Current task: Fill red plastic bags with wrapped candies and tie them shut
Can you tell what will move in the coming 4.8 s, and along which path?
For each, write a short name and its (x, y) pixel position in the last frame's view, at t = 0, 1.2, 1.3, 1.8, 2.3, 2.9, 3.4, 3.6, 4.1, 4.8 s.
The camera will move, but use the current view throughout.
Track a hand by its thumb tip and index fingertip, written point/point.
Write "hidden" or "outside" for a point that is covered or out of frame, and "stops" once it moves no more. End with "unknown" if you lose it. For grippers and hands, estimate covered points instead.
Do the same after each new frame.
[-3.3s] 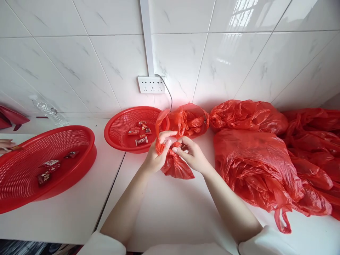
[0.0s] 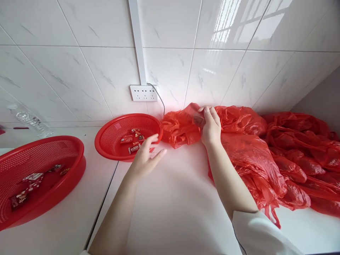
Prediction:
small red plastic bag: (186, 122) (163, 144) (162, 139) (170, 153) (181, 178) (171, 182) (169, 184) stops
red plastic colander basket: (129, 137) (129, 137) (129, 137) (129, 137) (129, 137) (129, 137) (129, 137) (129, 137) (129, 137) (142, 125)
red snack packet: (126, 139) (126, 139) (126, 139) (126, 139) (126, 139) (126, 139) (126, 139) (126, 139) (126, 139) (141, 137)
brown candy bar with white lettering: (134, 148) (134, 148) (134, 148) (134, 148) (134, 148) (134, 148) (134, 148) (134, 148) (134, 148) (146, 152)
gold and red wrapped candy: (137, 132) (137, 132) (137, 132) (137, 132) (137, 132) (137, 132) (137, 132) (137, 132) (137, 132) (157, 132)
left hand: (165, 151)/(159, 135) (140, 133)/(147, 135) (152, 138)/(154, 139) (146, 156)/(145, 149) (168, 180)/(172, 175) (163, 186)/(161, 181) (162, 186)/(163, 178) (152, 192)/(160, 167) (134, 153)/(147, 162) (146, 166)/(150, 159)
right hand: (207, 107)/(201, 114) (187, 149)/(185, 139) (173, 163)/(176, 135) (194, 150)/(183, 145) (186, 162)/(184, 165) (178, 178)/(176, 180) (174, 183)/(168, 172) (183, 192)/(164, 173) (173, 185)/(166, 180) (167, 156)/(161, 153)

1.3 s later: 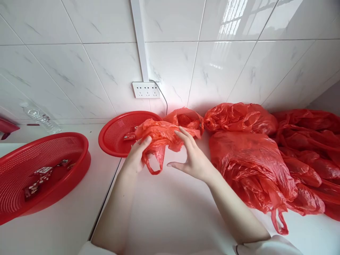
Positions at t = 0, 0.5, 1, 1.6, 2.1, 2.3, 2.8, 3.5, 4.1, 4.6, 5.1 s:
small red plastic bag: (162, 137) (171, 151) (182, 176) (172, 180) (169, 182) (168, 182) stops
red plastic colander basket: (129, 132) (129, 132) (129, 132) (129, 132) (129, 132) (129, 132) (129, 132) (142, 122) stops
red snack packet: (130, 136) (130, 136) (130, 136) (130, 136) (130, 136) (130, 136) (130, 136) (142, 134) (142, 142) stops
brown candy bar with white lettering: (138, 146) (138, 146) (138, 146) (138, 146) (138, 146) (138, 146) (138, 146) (147, 150) (147, 152) stops
small dark wrapped candy: hidden hidden hidden hidden hidden hidden hidden (156, 143) (160, 148) (169, 180) (169, 180)
gold and red wrapped candy: hidden hidden (139, 130) (139, 130) (139, 130) (139, 130) (139, 130) (158, 129) (157, 139) stops
red and white wrapped candy: hidden hidden hidden hidden hidden hidden hidden (150, 115) (153, 148) (154, 148) (166, 155)
left hand: (152, 135)/(155, 136) (146, 154)/(145, 146) (169, 178)/(173, 173) (164, 184)/(162, 179) (162, 183)/(164, 176) (153, 189)/(162, 164) (135, 151)/(148, 159) (146, 163)/(151, 157) (147, 162)/(150, 155) stops
right hand: (173, 161)/(176, 133) (196, 149)/(185, 143) (187, 160)/(185, 164) (179, 177)/(177, 178) (175, 181)/(169, 169) (183, 190)/(166, 170) (174, 183)/(166, 178) (167, 154)/(161, 151) (164, 153)/(157, 147) (166, 160)/(165, 161) (168, 155)/(162, 153)

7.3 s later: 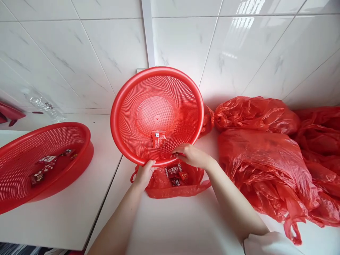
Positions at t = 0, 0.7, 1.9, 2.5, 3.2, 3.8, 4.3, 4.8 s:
red plastic colander basket: (157, 117) (173, 119) (143, 114) (144, 114) (142, 117) (209, 67) (187, 80) outside
red plastic colander basket: (42, 164) (42, 164) (42, 164) (42, 164) (42, 164) (12, 175) (107, 131) (125, 133)
red snack packet: (159, 138) (168, 152) (174, 148) (181, 138) (168, 177) stops
gold and red wrapped candy: (174, 154) (168, 179) (168, 179) (168, 179) hidden hidden hidden hidden
left hand: (156, 160)/(157, 152) (164, 165)/(166, 156) (149, 157)/(154, 152) (149, 157)/(151, 149) (147, 157)/(147, 157) (78, 168)/(74, 165) (120, 155)/(123, 149) (141, 148)/(143, 144)
right hand: (177, 157)/(169, 155) (166, 170)/(160, 149) (173, 150)/(171, 151) (177, 145)/(177, 143) (177, 154)/(172, 137) (220, 128)/(228, 120) (208, 136)/(217, 126) (77, 227)/(81, 199)

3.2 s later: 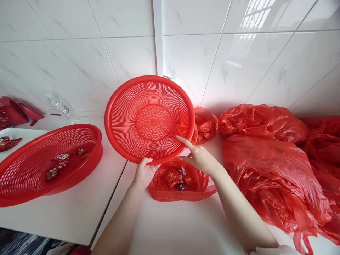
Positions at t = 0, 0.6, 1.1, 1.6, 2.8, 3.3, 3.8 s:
red plastic colander basket: (150, 120) (212, 77) (193, 88) outside (51, 160) stops
red plastic colander basket: (50, 163) (39, 167) (118, 132) (135, 134) (140, 131) stops
left hand: (153, 158)/(154, 157) (91, 165)/(87, 162) (128, 154)/(131, 150) (148, 149)/(150, 145) (146, 172)/(145, 165) (143, 174)/(142, 166) (158, 174)/(156, 174)
right hand: (182, 156)/(178, 139) (223, 132)/(232, 125) (212, 139)/(220, 130) (93, 214)/(97, 190) unknown

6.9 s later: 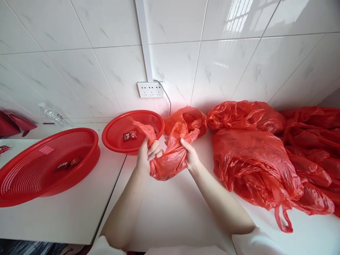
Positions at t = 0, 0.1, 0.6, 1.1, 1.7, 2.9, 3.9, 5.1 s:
small red plastic bag: (170, 157) (170, 161) (173, 171) (161, 155) (166, 164) (170, 159) (177, 166) (244, 143)
left hand: (153, 137)/(150, 149) (161, 140)/(156, 149) (183, 171)/(184, 167) (163, 142)/(170, 144) (169, 149)/(172, 155) (167, 143)/(172, 142) (164, 142)/(170, 145) (163, 152)/(165, 152)
right hand: (180, 139)/(175, 142) (180, 139)/(180, 150) (166, 161)/(168, 159) (180, 156)/(182, 157) (168, 150)/(162, 148) (196, 131)/(199, 137) (191, 161)/(206, 161) (262, 151)/(249, 136)

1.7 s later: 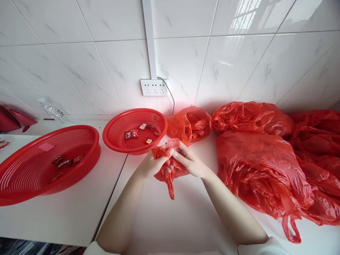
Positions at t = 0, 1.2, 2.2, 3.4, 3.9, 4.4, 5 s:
small red plastic bag: (170, 166) (174, 161) (181, 168) (254, 147) outside hidden hidden
left hand: (174, 151)/(176, 157) (172, 144)/(177, 143) (167, 143)/(174, 146) (165, 151)/(167, 151) (165, 152)/(167, 152) (165, 152)/(167, 154) (188, 139)/(191, 132)
right hand: (173, 152)/(166, 150) (203, 133)/(206, 139) (197, 164)/(213, 165) (273, 156)/(260, 139) unknown

